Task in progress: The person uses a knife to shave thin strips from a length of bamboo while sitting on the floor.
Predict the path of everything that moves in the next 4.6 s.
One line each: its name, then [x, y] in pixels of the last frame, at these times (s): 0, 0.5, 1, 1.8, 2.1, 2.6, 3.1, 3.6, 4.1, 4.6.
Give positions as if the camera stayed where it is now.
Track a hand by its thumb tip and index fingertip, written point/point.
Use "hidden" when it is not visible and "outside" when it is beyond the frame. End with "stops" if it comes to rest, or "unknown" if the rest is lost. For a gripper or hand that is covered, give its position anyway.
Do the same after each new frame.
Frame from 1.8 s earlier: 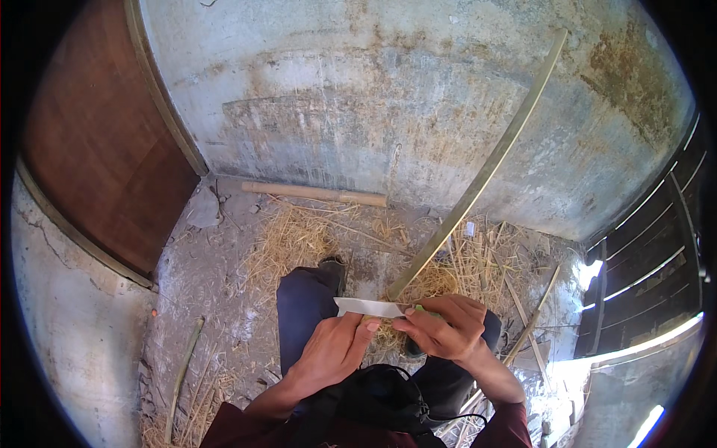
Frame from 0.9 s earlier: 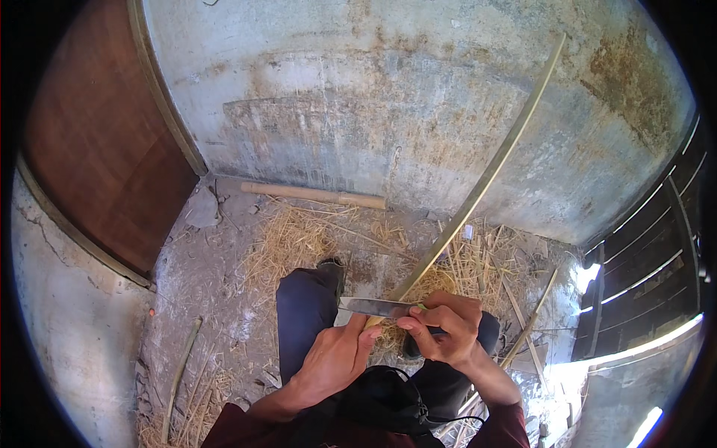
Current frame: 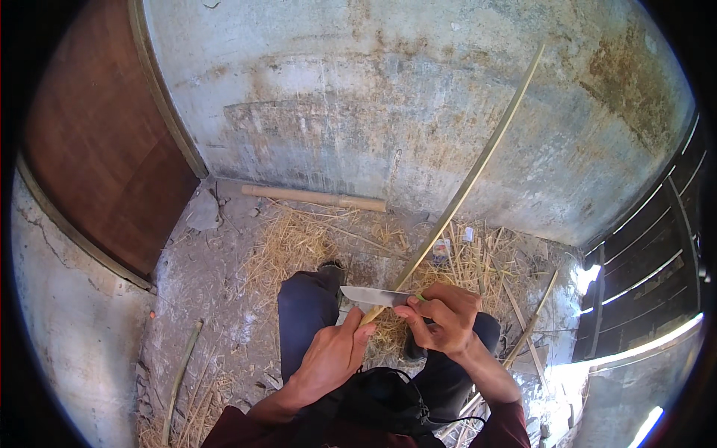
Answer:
long bamboo strip: [453, 208] [440, 216] [454, 217] [441, 216] [440, 218] [436, 229] [442, 225] [458, 225] [463, 229] [455, 231]
green-handled knife: [401, 299] [426, 262] [397, 301] [407, 290] [431, 263] [466, 228] [420, 278] [406, 300] [413, 299] [434, 272]
left hand: [369, 327]/[361, 321] [360, 333]/[354, 330] [364, 324]/[365, 342] [364, 328]/[362, 337] [361, 332]/[358, 340] [352, 339]/[348, 344] [358, 331]/[355, 341] [363, 326]/[371, 348] [365, 327]/[361, 361] [362, 333]/[358, 359]
right hand: [394, 310]/[415, 308] [426, 271]/[445, 277] [393, 311]/[412, 308] [402, 300]/[419, 297] [422, 276]/[440, 282] [464, 235]/[477, 246] [422, 286]/[439, 284] [402, 313]/[418, 302] [407, 308]/[425, 306] [437, 281]/[452, 285]

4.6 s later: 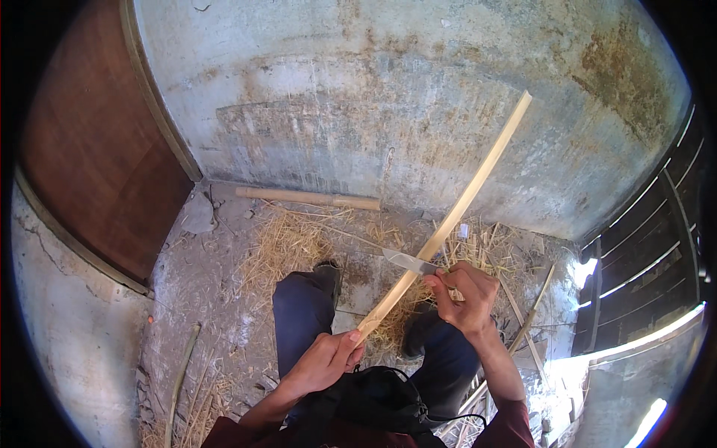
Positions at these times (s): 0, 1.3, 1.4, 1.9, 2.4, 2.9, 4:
long bamboo strip: [447, 227] [424, 237] [417, 231] [440, 248] [443, 251] [440, 233] [445, 247]
green-handled knife: [427, 269] [495, 208] [489, 219] [473, 229] [465, 246] [441, 280] [418, 286]
left hand: [356, 332]/[354, 358] [336, 337]/[333, 362] [333, 332]/[331, 359] [342, 340]/[342, 350] [378, 306]/[389, 310] [377, 308]/[374, 323] [380, 323]/[370, 326]
right hand: [430, 278]/[445, 282] [495, 216]/[502, 220] [481, 223]/[490, 221] [447, 239]/[444, 244] [430, 262]/[431, 262] [440, 292]/[459, 278] [418, 296]/[437, 298]

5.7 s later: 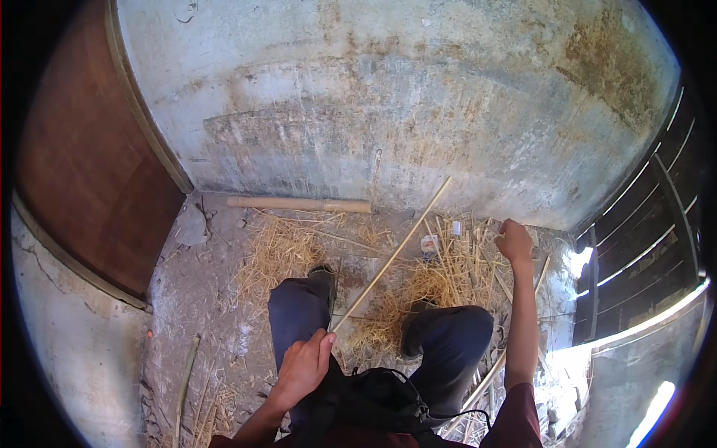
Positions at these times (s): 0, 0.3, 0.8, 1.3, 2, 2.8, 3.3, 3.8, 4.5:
long bamboo strip: [389, 262] [406, 273] [409, 247] [422, 247] [420, 241] [431, 242] [430, 246] [429, 245] [417, 249]
green-handled knife: hidden [484, 233] [507, 240] [390, 292] [381, 301] [398, 300] [398, 300] [409, 289] [420, 266]
left hand: [330, 338]/[326, 345] [343, 336]/[336, 344] [332, 320]/[339, 345] [346, 321]/[348, 343] [354, 318]/[354, 335] [360, 321]/[356, 338] [358, 324]/[353, 338] [357, 326]/[353, 340] [347, 330]/[342, 344]
right hand: [496, 238]/[501, 232] [486, 238]/[491, 226] [493, 226]/[498, 226] [393, 308]/[403, 295] [385, 315]/[391, 304] [397, 308]/[404, 306] [398, 311]/[407, 307] [409, 299]/[420, 299] [422, 279]/[431, 280]

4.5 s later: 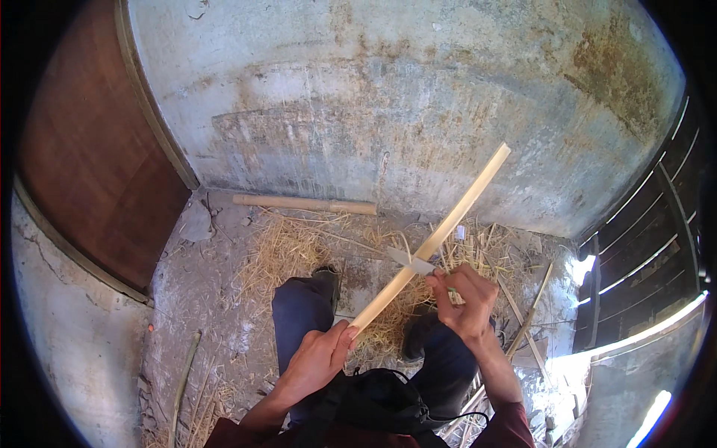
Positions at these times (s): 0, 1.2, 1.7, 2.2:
long bamboo strip: [425, 252] [404, 260] [430, 257] [432, 259]
green-handled knife: [428, 269] [474, 221] [413, 282] [422, 274]
left hand: [352, 329]/[347, 344] [336, 336]/[335, 349] [349, 326]/[355, 344] [356, 339]/[348, 350]
right hand: [429, 281]/[438, 283] [475, 231]/[481, 232] [412, 294]/[423, 286] [425, 286]/[435, 281]

